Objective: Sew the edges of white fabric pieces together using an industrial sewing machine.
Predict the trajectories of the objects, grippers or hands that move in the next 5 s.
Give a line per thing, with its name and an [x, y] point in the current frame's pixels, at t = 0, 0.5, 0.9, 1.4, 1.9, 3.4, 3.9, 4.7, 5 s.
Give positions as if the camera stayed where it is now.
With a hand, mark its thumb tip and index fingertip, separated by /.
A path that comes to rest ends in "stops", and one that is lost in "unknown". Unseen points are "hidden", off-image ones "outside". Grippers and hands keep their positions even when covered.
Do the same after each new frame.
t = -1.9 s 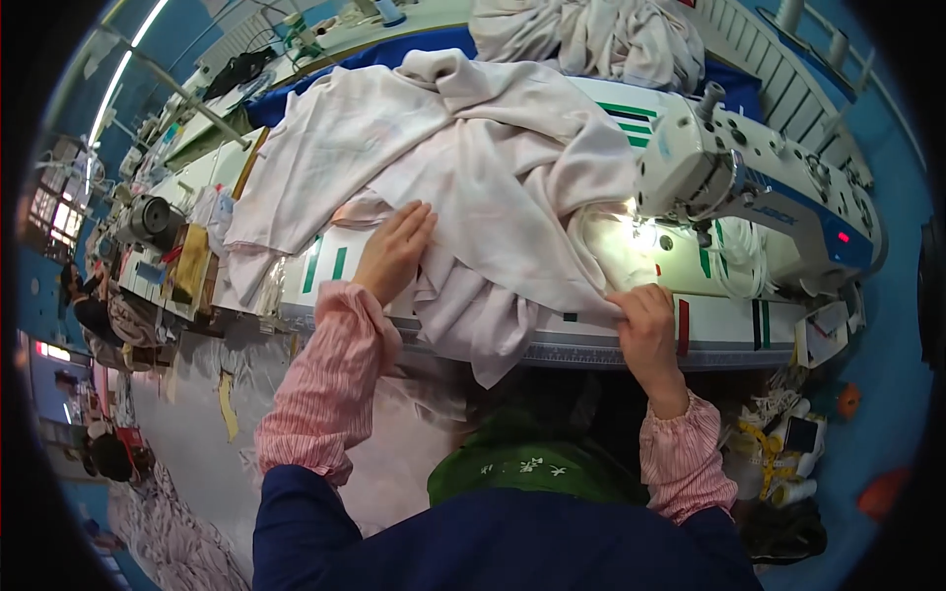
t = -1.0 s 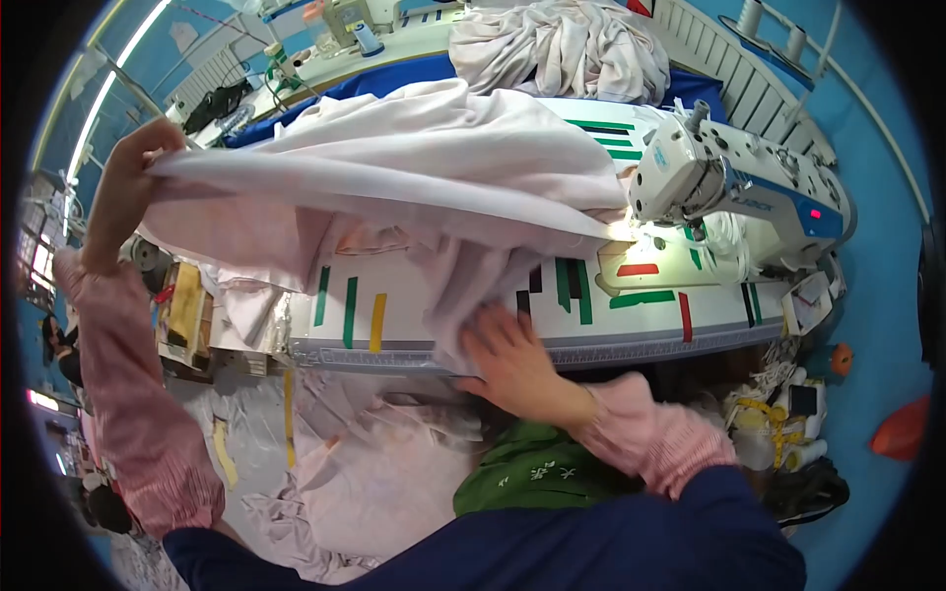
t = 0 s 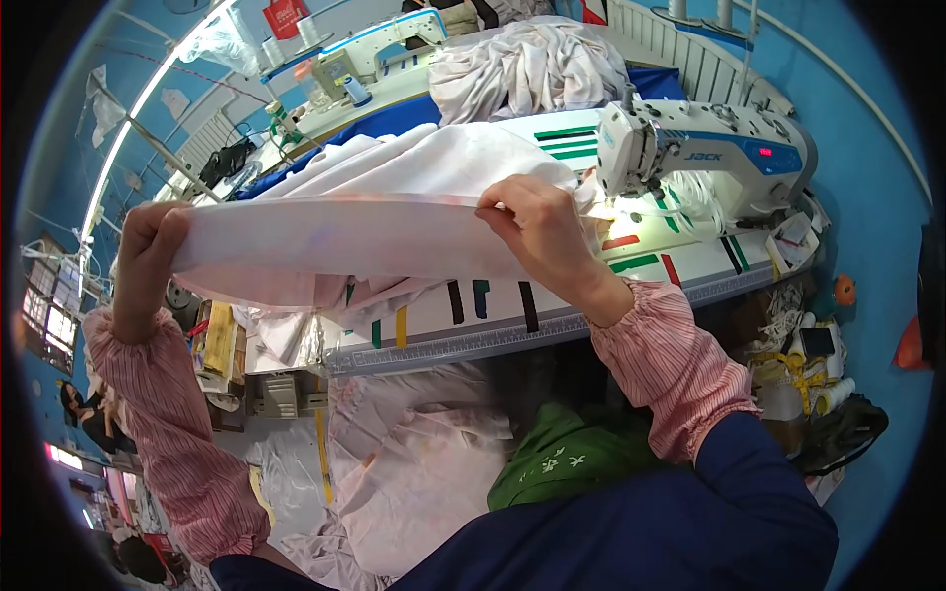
pale pinkish-white fabric: [399, 214] [483, 276] [493, 250] [500, 225] [491, 204] [431, 265] [421, 249] [374, 345] [367, 356]
left hand: [170, 224]/[176, 224] [459, 460]/[438, 448] [610, 290]/[613, 263] [595, 246]/[599, 226] [570, 208]/[572, 200] [433, 366]/[419, 336] [336, 311]/[343, 298] [132, 466]/[138, 472] [107, 452]/[121, 448]
right hand: [482, 215]/[488, 207] [630, 408]/[626, 401] [653, 407]/[651, 399] [651, 360]/[648, 350] [643, 303]/[640, 294] [587, 398]/[575, 386] [586, 408]/[575, 396] [499, 345]/[491, 327] [457, 325]/[452, 306]

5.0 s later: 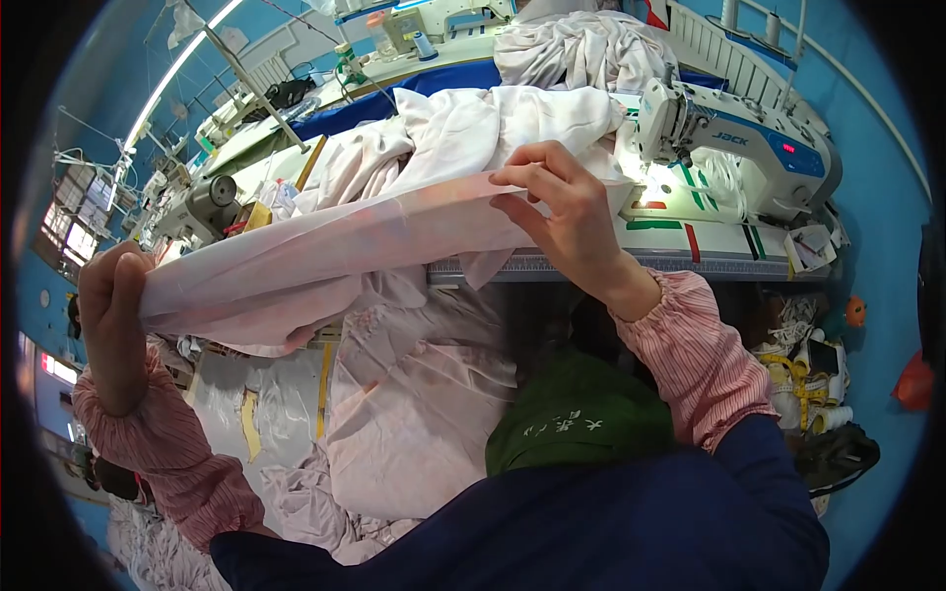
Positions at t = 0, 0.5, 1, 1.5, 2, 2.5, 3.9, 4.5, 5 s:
pale pinkish-white fabric: [421, 199] [501, 209] [524, 206] [533, 182] [541, 166] [558, 166] [495, 229] [477, 246] [487, 238]
left hand: [126, 263]/[140, 268] [188, 335]/[184, 328] [643, 240]/[643, 216] [620, 217]/[620, 191] [605, 188]/[607, 170] [632, 239]/[643, 218] [516, 340]/[510, 326] [469, 384]/[465, 384] [480, 380]/[460, 386]
right hand: [500, 202]/[500, 181] [571, 313]/[570, 301] [644, 417]/[640, 411] [645, 388]/[642, 380] [656, 337]/[654, 327] [659, 278]/[657, 266] [672, 362]/[666, 348] [608, 381]/[600, 362] [558, 313]/[557, 298]

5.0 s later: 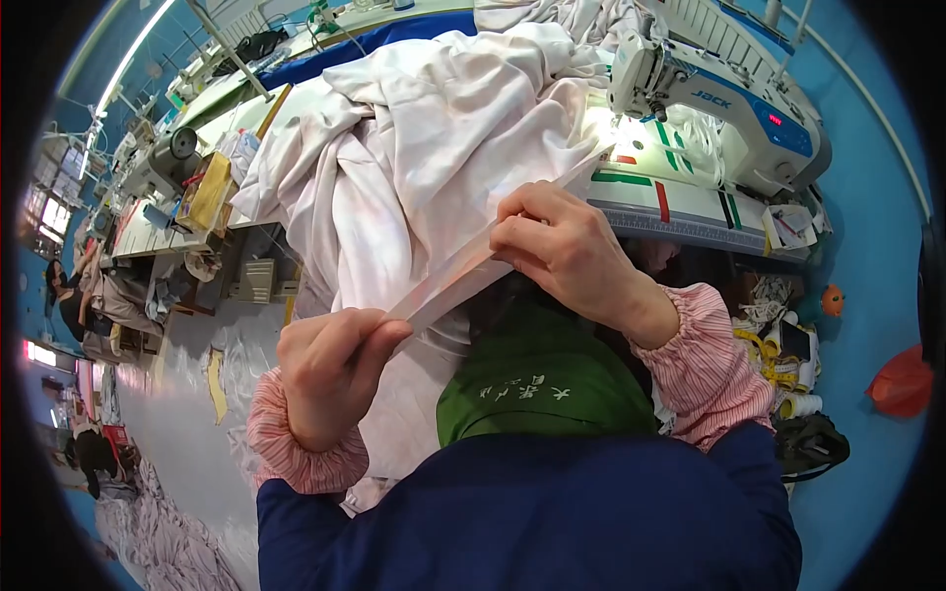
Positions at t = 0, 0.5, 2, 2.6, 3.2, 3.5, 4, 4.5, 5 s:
pale pinkish-white fabric: [421, 170] [495, 170] [518, 119] [523, 126] [495, 143] [456, 136] [490, 183] [488, 167] [505, 166]
left hand: [406, 325]/[385, 331] [526, 340]/[517, 328] [582, 121]/[585, 110] [572, 86]/[577, 75] [567, 105]/[570, 82] [472, 211]/[487, 169] [427, 149]/[415, 115] [531, 369]/[511, 358] [537, 372]/[537, 364]
right hand: [501, 257]/[499, 239] [613, 349]/[615, 343] [623, 227]/[628, 220] [615, 174]/[618, 171] [564, 278]/[559, 263] [450, 305]/[441, 293] [578, 420]/[562, 417] [510, 411]/[500, 405] [536, 419]/[525, 415]

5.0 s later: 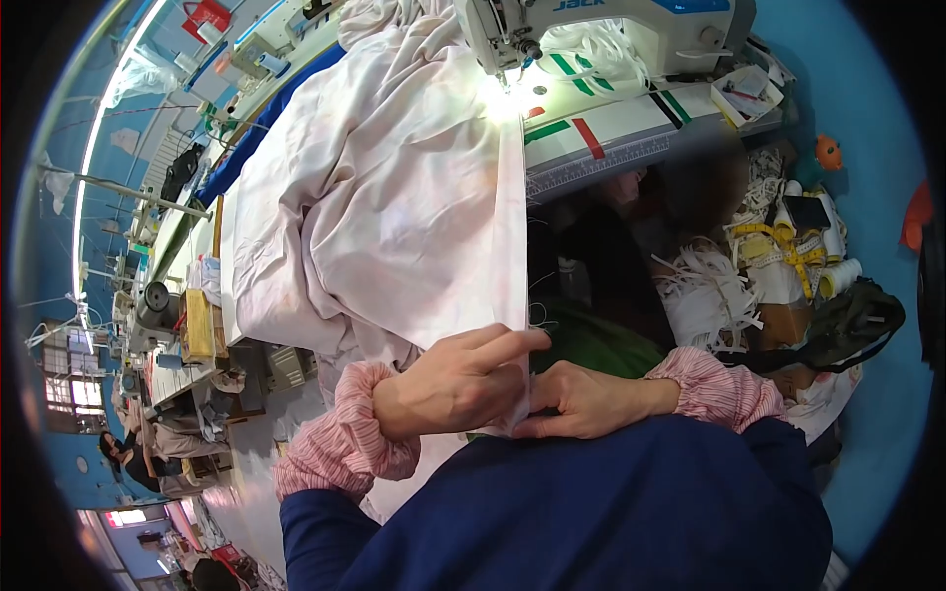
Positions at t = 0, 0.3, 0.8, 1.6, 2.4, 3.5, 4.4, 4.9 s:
pale pinkish-white fabric: [384, 207] [394, 188] [421, 165] [424, 148] [413, 159] [399, 259] [323, 298] [412, 219]
left hand: [507, 388]/[500, 381] [525, 392]/[521, 387] [427, 205]/[409, 169] [405, 142]/[384, 121] [381, 105]/[383, 90] [423, 394]/[425, 387] [343, 439]/[336, 442] [425, 267]/[412, 256]
right hand: [520, 435]/[513, 431] [552, 334]/[544, 317] [608, 302]/[595, 291] [571, 207]/[554, 193] [542, 140]/[529, 136] [507, 333]/[497, 322] [406, 324]/[392, 315] [612, 341]/[603, 335]

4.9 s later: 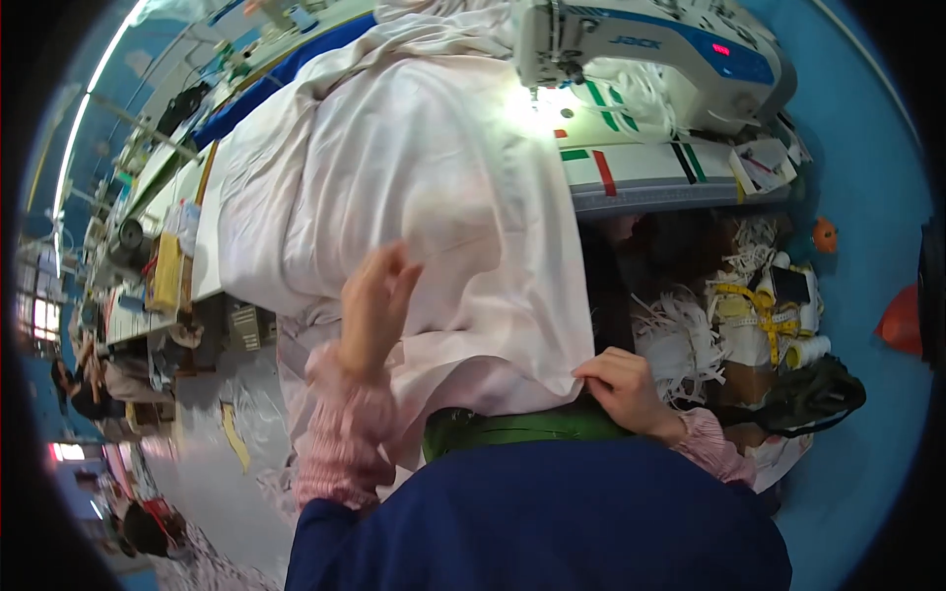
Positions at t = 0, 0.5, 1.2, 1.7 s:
pale pinkish-white fabric: [414, 214] [438, 167] [441, 144] [440, 138]
left hand: [417, 267]/[406, 252] [441, 179]/[416, 142] [419, 112]/[400, 86] [414, 80]/[406, 60]
right hand: [587, 376]/[581, 369] [585, 334]/[581, 325] [578, 258]/[570, 241] [566, 188]/[557, 173]

